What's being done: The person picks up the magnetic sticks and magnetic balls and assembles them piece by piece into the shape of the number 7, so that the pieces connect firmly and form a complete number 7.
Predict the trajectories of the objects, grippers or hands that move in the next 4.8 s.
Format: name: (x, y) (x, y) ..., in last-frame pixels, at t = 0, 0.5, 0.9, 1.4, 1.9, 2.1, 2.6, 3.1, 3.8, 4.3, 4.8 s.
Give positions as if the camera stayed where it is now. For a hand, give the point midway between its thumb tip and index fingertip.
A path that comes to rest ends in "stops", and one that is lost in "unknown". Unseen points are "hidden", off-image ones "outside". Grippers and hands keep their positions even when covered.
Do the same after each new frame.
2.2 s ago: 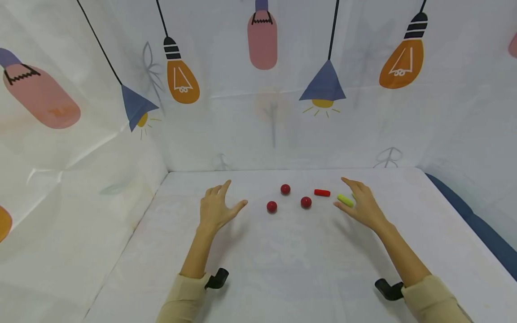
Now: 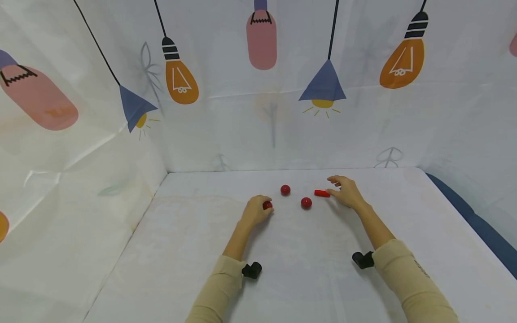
red magnetic ball: (267, 205) (262, 209) (263, 213) (265, 216) stops
short red magnetic stick: (322, 193) (322, 193) (322, 193) (322, 193) (321, 192) (321, 192) (321, 193) (322, 194) (323, 195) (318, 202) (314, 206)
left hand: (273, 207) (266, 210) (267, 214) (269, 218) stops
right hand: (330, 186) (327, 187) (326, 188) (325, 190) (323, 193) (323, 193) (323, 194) (324, 195) (325, 198) (320, 205) (314, 209)

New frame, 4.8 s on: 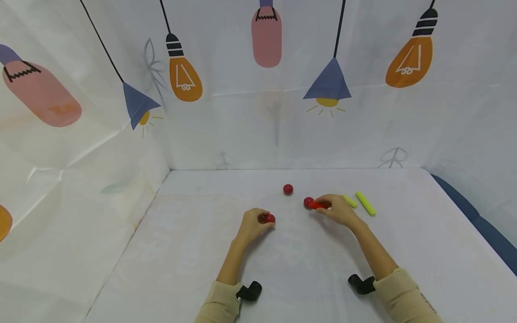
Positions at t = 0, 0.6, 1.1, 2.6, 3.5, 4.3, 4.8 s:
short red magnetic stick: (317, 205) (307, 208) (299, 210) (287, 217) (283, 218) stops
right hand: (318, 209) (309, 211) (301, 214) (286, 220) (283, 221) stops

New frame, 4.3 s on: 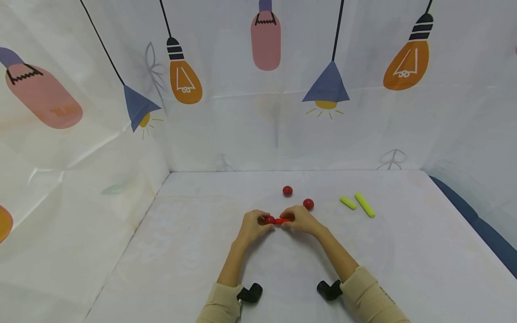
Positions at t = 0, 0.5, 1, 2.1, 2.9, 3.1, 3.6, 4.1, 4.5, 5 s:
red magnetic ball: (309, 205) (309, 205) (309, 205) (308, 204) (306, 199) (305, 199) (306, 202) (307, 207) (308, 212) (306, 218)
right hand: (282, 224) (283, 226) (286, 225) (312, 205) (306, 202) (305, 201) (306, 203) (308, 209) (308, 214) (307, 221)

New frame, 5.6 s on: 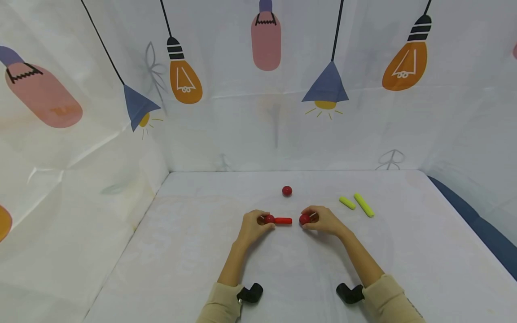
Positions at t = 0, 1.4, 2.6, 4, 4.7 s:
right hand: (304, 223) (299, 224) (297, 224) (307, 221) (331, 212)

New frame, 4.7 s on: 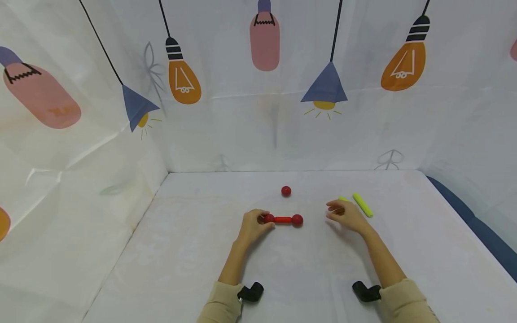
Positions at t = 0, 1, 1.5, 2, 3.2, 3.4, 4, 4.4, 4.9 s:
long yellow-green magnetic stick: (363, 205) (363, 205) (361, 203) (362, 202) (357, 205) (353, 206) (341, 214) (331, 219) (321, 225)
right hand: (330, 212) (362, 197) (364, 200) (364, 202) (360, 201) (356, 201) (344, 210) (336, 214) (325, 220)

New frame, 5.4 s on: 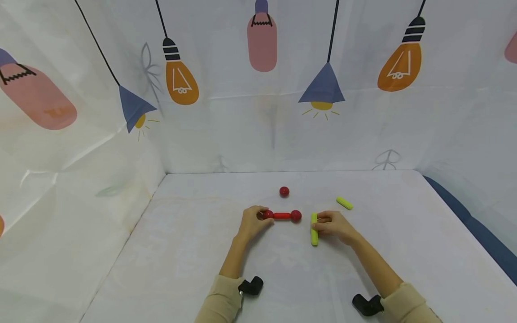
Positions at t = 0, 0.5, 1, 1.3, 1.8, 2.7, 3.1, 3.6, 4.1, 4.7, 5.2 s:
long yellow-green magnetic stick: (314, 230) (309, 231) (305, 233) (302, 232) (298, 233) (293, 233) stops
right hand: (316, 225) (311, 226) (306, 228) (304, 228) (300, 228) stops

